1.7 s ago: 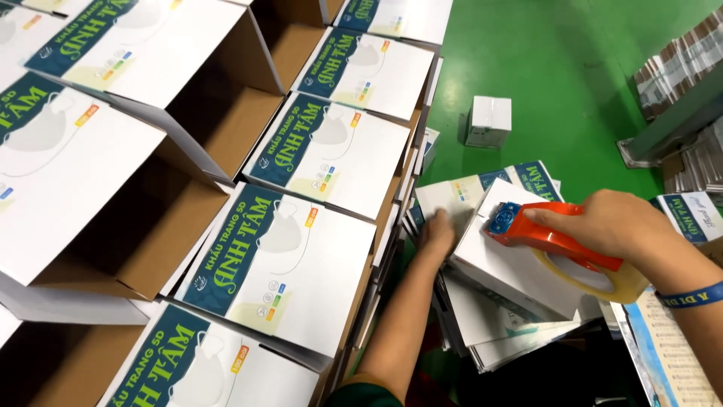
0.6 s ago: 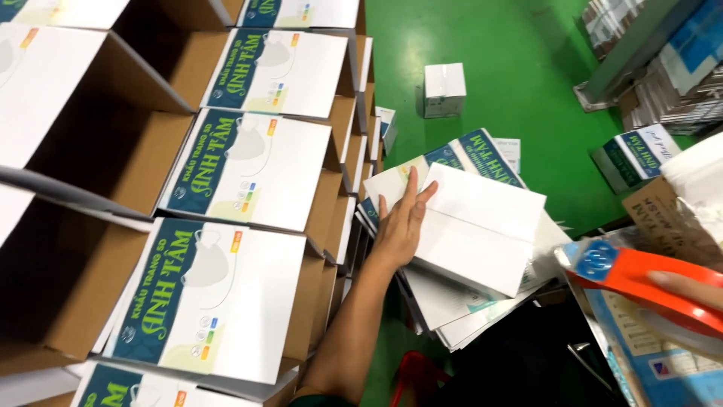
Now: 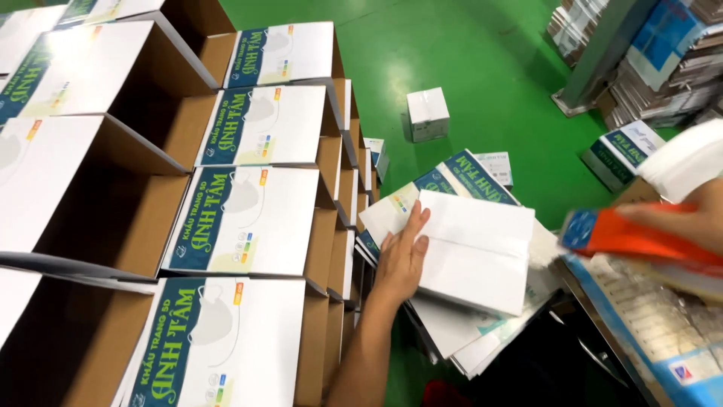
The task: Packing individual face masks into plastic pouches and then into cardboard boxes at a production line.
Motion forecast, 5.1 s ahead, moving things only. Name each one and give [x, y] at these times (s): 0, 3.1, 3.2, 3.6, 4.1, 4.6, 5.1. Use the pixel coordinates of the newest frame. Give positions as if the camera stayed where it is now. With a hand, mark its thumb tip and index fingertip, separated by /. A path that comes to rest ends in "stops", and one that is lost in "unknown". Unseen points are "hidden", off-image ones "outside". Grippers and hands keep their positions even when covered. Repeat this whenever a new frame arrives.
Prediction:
orange tape dispenser: [650, 243] hidden hidden [443, 174] stops
white cardboard box with brown interior: [469, 252] [511, 293] [504, 293] [492, 315] [472, 250] [610, 320] [610, 320]
left hand: [423, 234]/[414, 201] [411, 390]/[413, 373] [435, 337]/[444, 318] [499, 390]/[501, 340] [493, 311]/[479, 301] [657, 366]/[672, 342] outside

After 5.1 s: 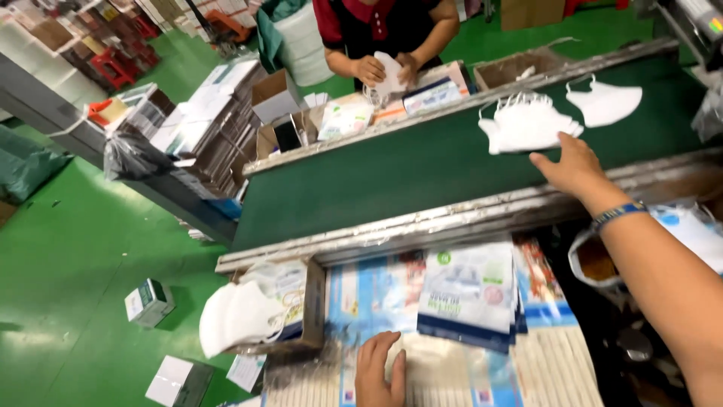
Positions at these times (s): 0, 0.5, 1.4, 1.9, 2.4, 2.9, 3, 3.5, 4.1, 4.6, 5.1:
stack of white face masks: [529, 127] [463, 157] [424, 370] [444, 366] [384, 388] [496, 392] [499, 395] [485, 375] [437, 344] [461, 323] hidden
white and navy plastic mask pouch: [467, 294] [467, 294] [467, 294] [467, 294] [467, 294] [478, 285] [482, 291] [483, 301] [470, 337] [489, 337] outside
left hand: [397, 352]/[392, 332] [448, 161]/[427, 164] [416, 371]/[402, 339] [420, 380]/[410, 341] [368, 379]/[373, 356] [492, 382]/[481, 322] [496, 384]/[488, 335] [466, 369]/[471, 356] [431, 338]/[433, 328] [446, 336]/[455, 322] outside
right hand: [534, 158]/[560, 134] [480, 175]/[494, 154] [437, 365]/[431, 345] [448, 388]/[431, 360] [485, 328]/[478, 313] [487, 322]/[491, 317] [489, 312]/[492, 308] [485, 306]/[474, 303] [464, 342]/[459, 318] [454, 371]/[441, 338] outside

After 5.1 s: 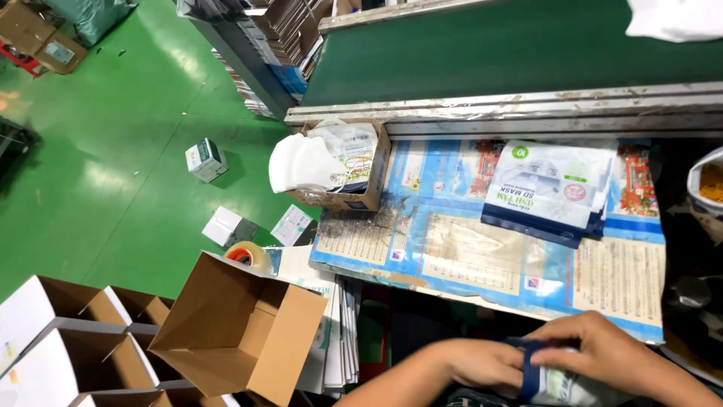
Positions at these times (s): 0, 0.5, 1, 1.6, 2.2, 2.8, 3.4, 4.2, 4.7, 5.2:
white and navy plastic mask pouch: [565, 379] [529, 335] [450, 213] [428, 202] stops
white and navy plastic mask pouch: [548, 190] [548, 190] [548, 190] [555, 193] [549, 215] [559, 224] stops
pile of empty plastic pouches: [550, 194] [550, 194] [550, 194] [558, 195] [550, 210] [563, 209] stops
left hand: [520, 380]/[520, 377] [506, 314]/[500, 309] [449, 199]/[432, 166] [524, 206]/[501, 170] [510, 244]/[487, 209] [517, 259]/[495, 221] [498, 262]/[487, 229] [497, 259]/[485, 227] [490, 261]/[480, 230] [483, 253]/[476, 227]
right hand: [538, 359]/[527, 343] [536, 312]/[527, 302] [473, 186]/[483, 172] [596, 211]/[635, 187] [589, 236]/[616, 215] [586, 245]/[609, 225] [570, 256]/[600, 228] [569, 253]/[598, 225] [575, 242]/[608, 208] [629, 65]/[670, 46]

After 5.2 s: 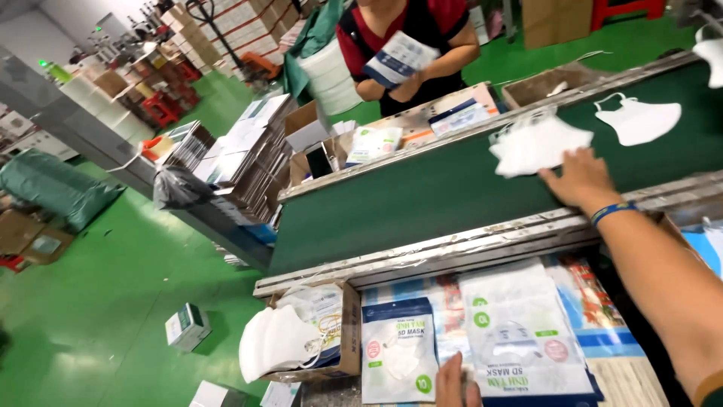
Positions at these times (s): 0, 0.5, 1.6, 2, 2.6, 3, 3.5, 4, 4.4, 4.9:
stack of white face masks: [539, 145] [444, 197] outside outside outside outside outside outside hidden hidden
white and navy plastic mask pouch: [525, 350] [525, 350] [525, 350] [525, 350] [519, 340] [519, 345] [521, 380] [520, 406] outside outside
left hand: [472, 378]/[456, 350] [435, 201]/[410, 208] outside/[452, 390] outside outside outside [479, 394]/[482, 378] [486, 405]/[496, 374] outside outside
right hand: [535, 174]/[561, 154] [460, 220]/[467, 205] outside/[481, 382] outside/[511, 406] [554, 390]/[546, 374] [536, 373]/[517, 353] [519, 384]/[510, 368] outside/[477, 399] outside outside

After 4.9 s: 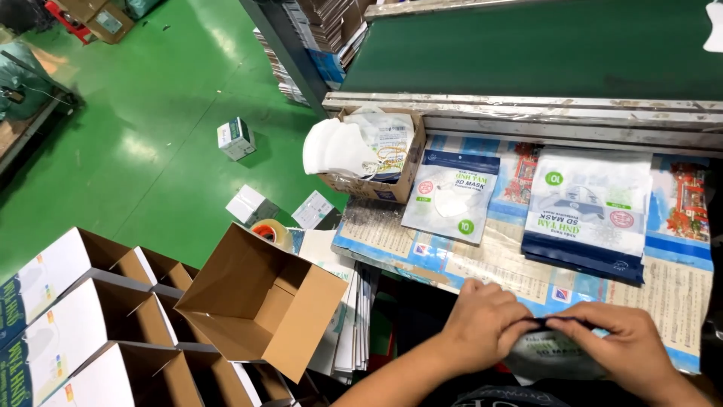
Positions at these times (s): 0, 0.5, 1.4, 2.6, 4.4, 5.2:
white and navy plastic mask pouch: [556, 348] [508, 262] [455, 193] [468, 185] [468, 185] hidden
stack of white face masks: hidden hidden hidden outside hidden [717, 78]
left hand: [532, 330]/[522, 324] [480, 228]/[465, 226] [485, 242]/[476, 204] [478, 253]/[480, 244] [498, 266]/[493, 266] [645, 68]/[612, 60]
right hand: [559, 328]/[554, 320] [554, 220]/[552, 228] [493, 202]/[512, 178] [582, 270]/[635, 249] unknown

